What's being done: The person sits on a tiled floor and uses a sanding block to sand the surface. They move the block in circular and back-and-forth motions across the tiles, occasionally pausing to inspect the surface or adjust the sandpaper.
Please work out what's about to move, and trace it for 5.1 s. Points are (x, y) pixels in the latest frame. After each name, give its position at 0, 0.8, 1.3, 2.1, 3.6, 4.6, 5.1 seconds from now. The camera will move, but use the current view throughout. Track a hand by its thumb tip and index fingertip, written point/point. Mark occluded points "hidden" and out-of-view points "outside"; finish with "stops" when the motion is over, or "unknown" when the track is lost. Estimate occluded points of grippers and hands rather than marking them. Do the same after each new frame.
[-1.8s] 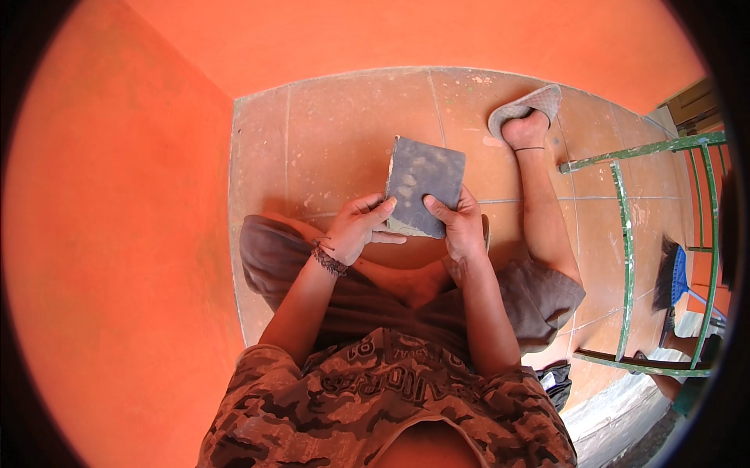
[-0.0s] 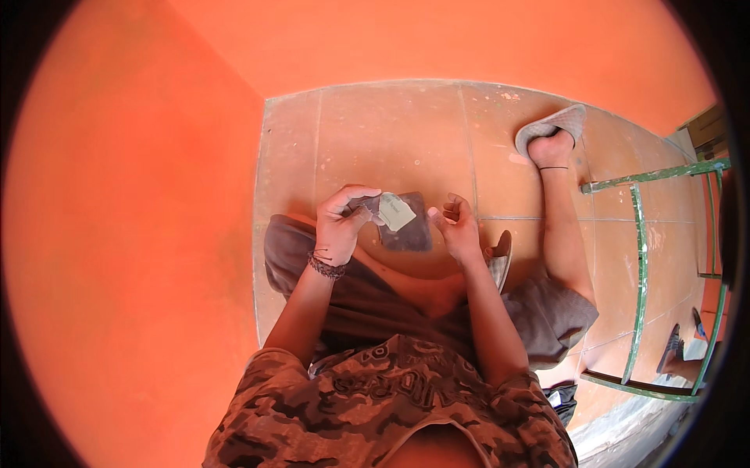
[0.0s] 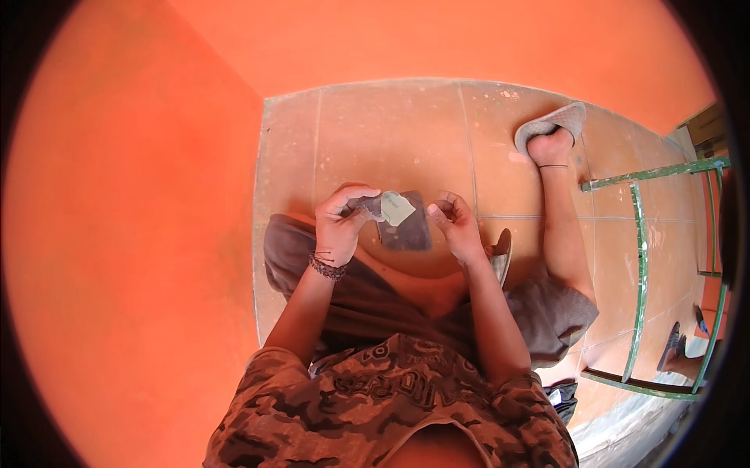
small folded sandpaper piece: (386, 208) (428, 202) (427, 204) (422, 210) (495, 171) (479, 163) (477, 167)
left hand: (372, 207)/(376, 191) (421, 223)/(418, 191) (407, 210)/(412, 194) (405, 208)/(410, 197) (420, 145)/(397, 124) (427, 149)/(405, 122) unknown
right hand: (427, 209)/(436, 195) (428, 215)/(445, 172) (429, 221)/(441, 180) (430, 220)/(426, 195) (488, 167)/(491, 168) (473, 157)/(483, 169) (472, 160)/(482, 172)

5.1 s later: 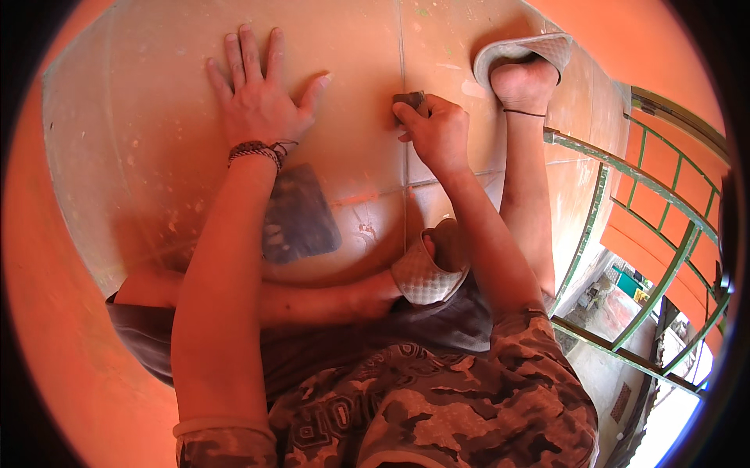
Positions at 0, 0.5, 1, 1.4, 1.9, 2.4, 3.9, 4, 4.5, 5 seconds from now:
small folded sandpaper piece: (409, 104) (410, 79) (410, 66) (411, 101) (453, 136) (435, 105) (431, 115) (429, 117) (388, 122) hidden
right hand: (400, 92)/(417, 113) (402, 84)/(417, 102) (403, 83)/(416, 98) (401, 95)/(414, 107) (439, 141)/(443, 139) (424, 108)/(452, 83) (411, 109)/(443, 99) (410, 111)/(436, 102) (375, 121)/(394, 102) (302, 158)/(331, 108)

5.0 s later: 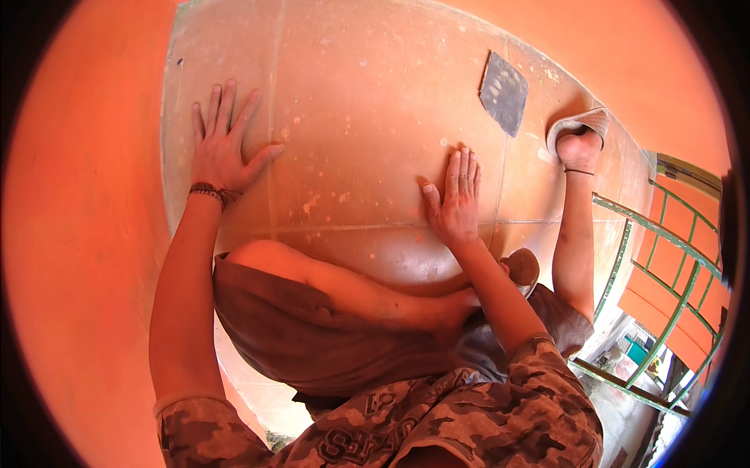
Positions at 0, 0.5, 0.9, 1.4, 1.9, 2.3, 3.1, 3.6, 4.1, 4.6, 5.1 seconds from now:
right hand: (423, 184)/(454, 151) (358, 121)/(385, 72) (360, 109)/(388, 62) (360, 116)/(385, 68) (350, 122)/(375, 73) (356, 101)/(389, 59) (337, 119)/(371, 68) (340, 85)/(380, 45) (340, 73)/(379, 36) (321, 123)/(337, 77) (289, 174)/(283, 131)

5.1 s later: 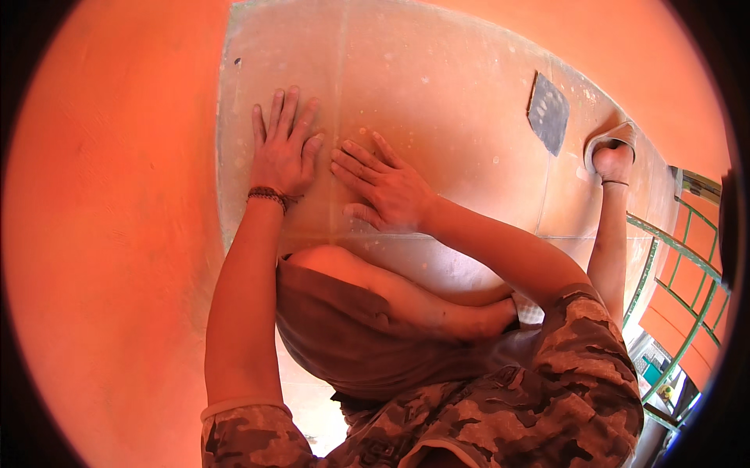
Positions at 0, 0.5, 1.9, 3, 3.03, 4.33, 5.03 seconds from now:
small folded sandpaper piece: hidden hidden (345, 83) (342, 75) (344, 74) (360, 90) (359, 67)
right hand: (349, 182)/(344, 139) (349, 172)/(337, 139) (354, 101)/(342, 88) (353, 100)/(344, 89) (352, 93)/(344, 81) (349, 90)/(359, 81) (347, 73)/(357, 67)

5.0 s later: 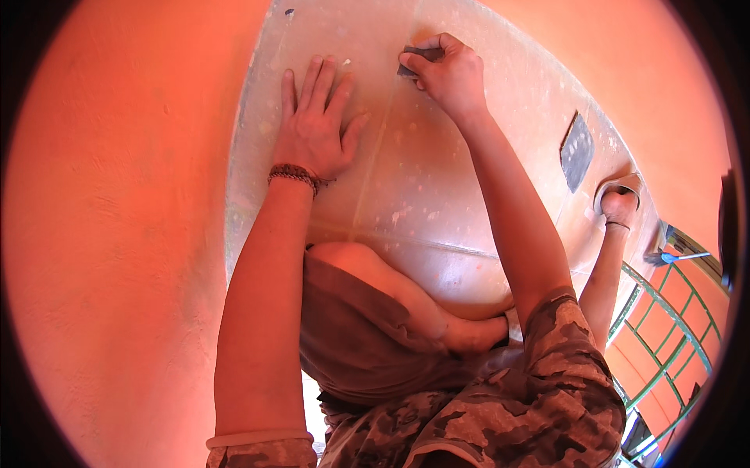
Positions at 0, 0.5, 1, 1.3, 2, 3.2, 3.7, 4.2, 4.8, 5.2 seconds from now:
small folded sandpaper piece: (420, 58) (419, 56) (421, 53) (420, 54) (418, 57) (418, 65) (429, 85) (421, 74) (416, 75) (425, 49)
right hand: (407, 60)/(416, 57) (406, 57)/(416, 55) (406, 57)/(417, 56) (405, 54)/(417, 50) (404, 57)/(414, 55) (413, 65)/(422, 56) (426, 90)/(441, 68) (408, 74)/(422, 64) (403, 76)/(416, 72) (407, 52)/(416, 59)

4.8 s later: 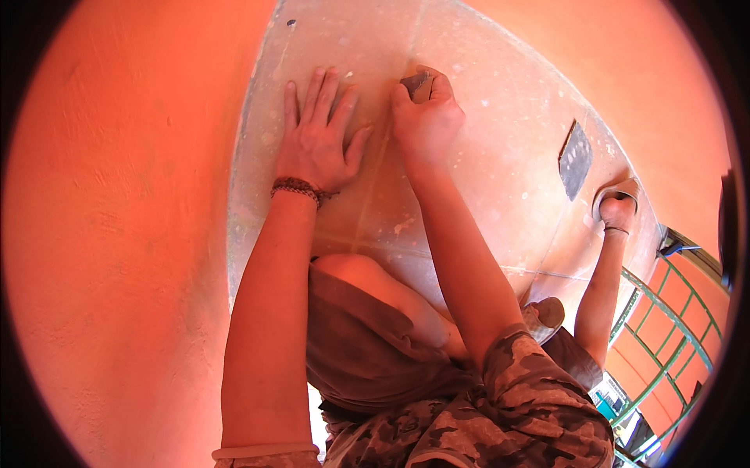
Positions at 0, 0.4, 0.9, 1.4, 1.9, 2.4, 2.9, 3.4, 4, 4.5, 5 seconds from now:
small folded sandpaper piece: (416, 85) (425, 59) (412, 70) (406, 84) (415, 53) (413, 72) (397, 105) (413, 80) (397, 103) (406, 61) (399, 96)
right hand: (403, 86)/(416, 82) (406, 62)/(415, 69) (404, 64)/(408, 67) (400, 72)/(403, 74) (406, 63)/(409, 65) (404, 66)/(406, 66) (396, 89)/(398, 89) (400, 85)/(402, 84) (395, 97)/(395, 94) (398, 70)/(400, 69) (395, 75)/(398, 76)

